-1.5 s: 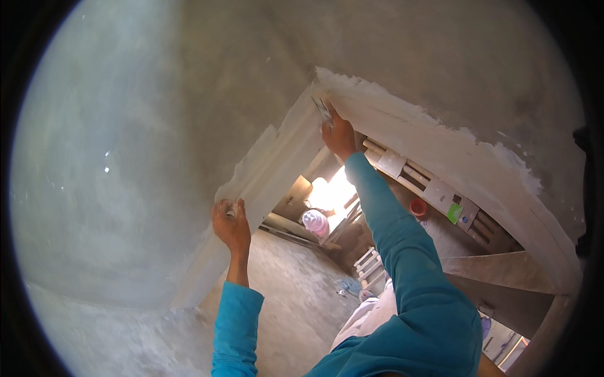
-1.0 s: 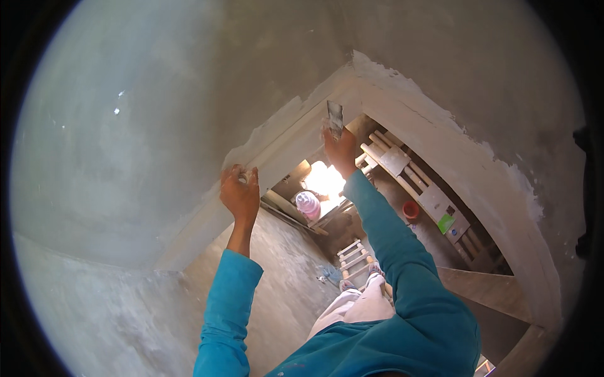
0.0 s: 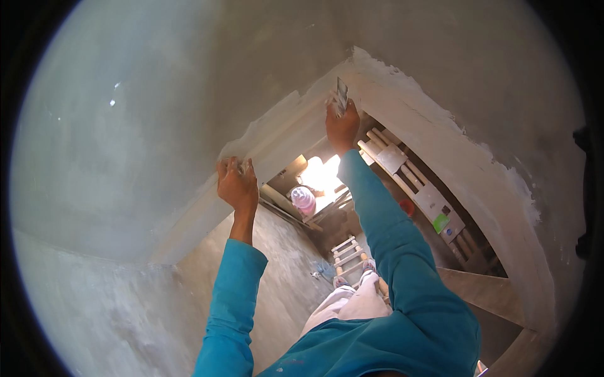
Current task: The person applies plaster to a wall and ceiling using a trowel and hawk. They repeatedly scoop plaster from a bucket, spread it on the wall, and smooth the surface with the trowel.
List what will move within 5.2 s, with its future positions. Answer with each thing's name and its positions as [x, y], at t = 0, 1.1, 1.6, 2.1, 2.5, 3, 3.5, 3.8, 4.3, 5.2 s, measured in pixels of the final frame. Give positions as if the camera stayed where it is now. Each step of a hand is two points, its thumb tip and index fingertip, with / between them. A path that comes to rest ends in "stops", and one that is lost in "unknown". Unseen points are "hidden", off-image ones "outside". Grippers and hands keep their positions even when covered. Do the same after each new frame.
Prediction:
right hand: [329, 104]/[334, 100] [330, 106]/[334, 102] [340, 100]/[345, 83] [341, 100]/[347, 81] [343, 98]/[348, 80] [345, 97]/[349, 79] [346, 96]/[348, 81] [345, 96]/[349, 80] [345, 96]/[348, 80] [332, 94]/[348, 80]

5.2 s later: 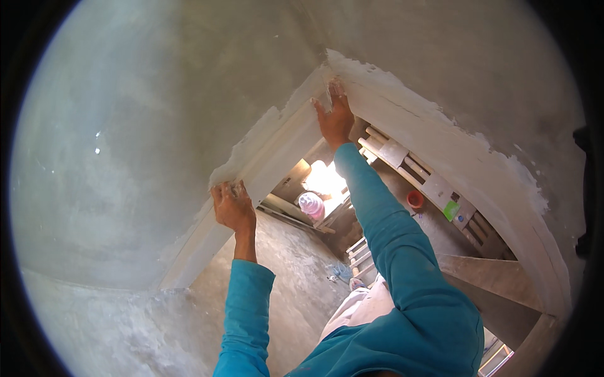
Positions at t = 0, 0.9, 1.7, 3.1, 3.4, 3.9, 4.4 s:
metal putty knife: [331, 99] [332, 98] [299, 145] [339, 108] [329, 116] [350, 114] [328, 145]
right hand: [315, 102]/[329, 85] [317, 101]/[331, 83] [306, 148]/[308, 146] [346, 112]/[347, 110] [342, 120]/[336, 115] [355, 118]/[359, 117] [317, 158]/[328, 136]

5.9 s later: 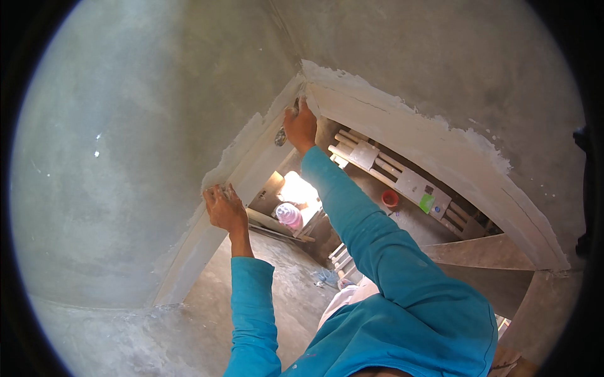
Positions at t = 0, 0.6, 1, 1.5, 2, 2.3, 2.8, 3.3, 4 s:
metal putty knife: [293, 115] [309, 116] [307, 119] [303, 120] [285, 142] [268, 164] [254, 190] stops
roll of white joint tape: [225, 192] [225, 192] [224, 193] [224, 192] [225, 192] [225, 191] [228, 190] [223, 201] [215, 223]
left hand: [230, 187]/[217, 186] [230, 187]/[217, 185] [229, 186]/[217, 186] [230, 187]/[217, 185] [230, 186]/[219, 185] [230, 187]/[220, 185] [232, 186]/[222, 184] [234, 198]/[218, 192] [226, 215]/[217, 213]
right hand: [287, 110]/[303, 96] [300, 114]/[310, 98] [300, 121]/[308, 106] [297, 121]/[306, 106] [280, 145]/[288, 127] [260, 170]/[270, 148] [249, 196]/[254, 174] [247, 197]/[253, 175] [250, 193]/[254, 169]

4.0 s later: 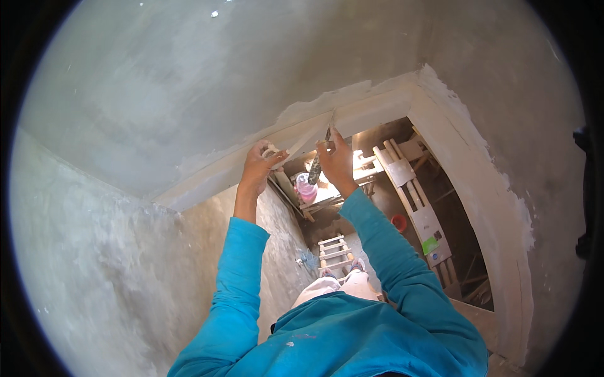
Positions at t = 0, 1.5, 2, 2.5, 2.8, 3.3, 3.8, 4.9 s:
metal putty knife: [326, 144] [326, 143] [326, 142] [327, 142] [325, 143] [322, 141] [321, 140] [299, 148]
roll of white joint tape: [270, 153] [229, 172] [228, 171] [228, 165] stops
left hand: [286, 150]/[275, 145] [243, 174]/[238, 171] [240, 166]/[235, 165] [237, 158]/[230, 161] [237, 156]/[228, 159] stops
right hand: [319, 144]/[332, 125] [319, 142]/[331, 126] [319, 143]/[332, 129] [319, 143]/[331, 128] [317, 143]/[331, 129] [314, 138]/[330, 123] [313, 140]/[329, 127] [288, 148]/[306, 134]

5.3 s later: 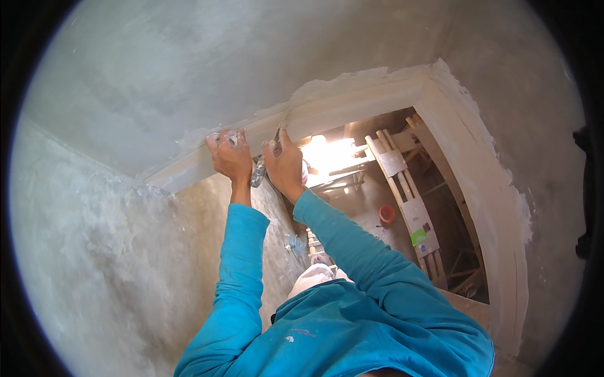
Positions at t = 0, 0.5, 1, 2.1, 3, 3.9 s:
metal putty knife: [274, 144] [299, 136] [318, 152] [265, 159] [269, 156] [275, 150]
roll of white joint tape: [232, 139] [232, 139] [232, 140] [229, 141] [227, 160] [196, 203]
left hand: [241, 132]/[232, 133] [242, 132]/[232, 135] [242, 133]/[232, 135] [240, 137]/[226, 136] [238, 156]/[234, 153] [203, 201]/[201, 193]
right hand: [265, 147]/[282, 128] [288, 135]/[305, 116] [312, 144]/[322, 125] [266, 163]/[262, 146] [266, 159]/[263, 143] [275, 154]/[270, 138]

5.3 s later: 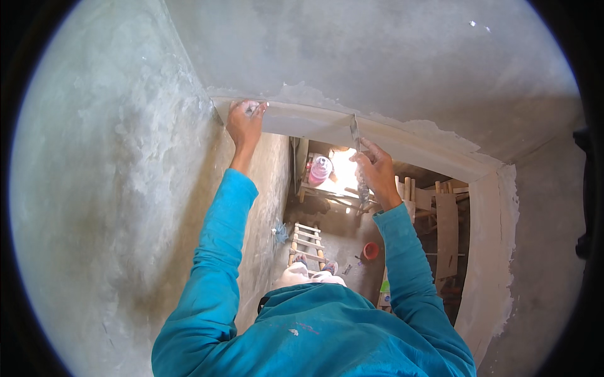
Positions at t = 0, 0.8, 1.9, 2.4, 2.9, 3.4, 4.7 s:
metal putty knife: [359, 154] [358, 153] [327, 126] [404, 148] [358, 152] [307, 120] [313, 116]
roll of white joint tape: [250, 109] [252, 107] [252, 106] [250, 106] [252, 106] [254, 106] [238, 138]
left hand: [264, 106]/[255, 108] [265, 104]/[255, 106] [264, 104]/[255, 106] [264, 103]/[253, 105] [266, 103]/[255, 105] [268, 104]/[256, 104] [247, 139]/[243, 134]
right hand: [357, 155]/[359, 139] [357, 156]/[359, 139] [326, 133]/[324, 123] [406, 154]/[403, 147] [357, 162]/[352, 148] [307, 127]/[304, 118] [313, 123]/[309, 113]

